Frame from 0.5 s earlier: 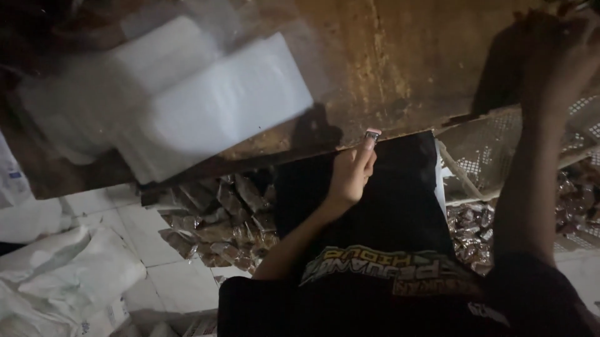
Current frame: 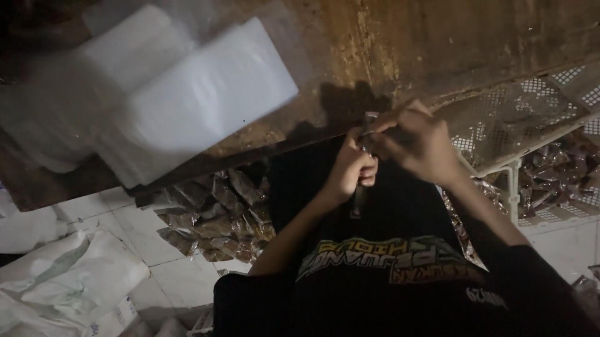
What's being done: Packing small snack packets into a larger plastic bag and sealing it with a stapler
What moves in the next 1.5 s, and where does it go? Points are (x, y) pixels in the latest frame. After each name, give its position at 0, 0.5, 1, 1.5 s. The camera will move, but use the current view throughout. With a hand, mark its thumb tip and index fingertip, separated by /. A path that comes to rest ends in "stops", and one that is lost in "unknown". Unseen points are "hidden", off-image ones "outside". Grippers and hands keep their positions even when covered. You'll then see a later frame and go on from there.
metal stapler: (364, 164) (368, 155) (376, 168) (377, 166)
left hand: (376, 163)/(378, 135) (382, 164)/(378, 123) (382, 140)/(388, 134) (393, 162)/(391, 129)
right hand: (372, 138)/(373, 129) (381, 134)/(383, 125) (393, 145)/(393, 108) (387, 161)/(404, 90)

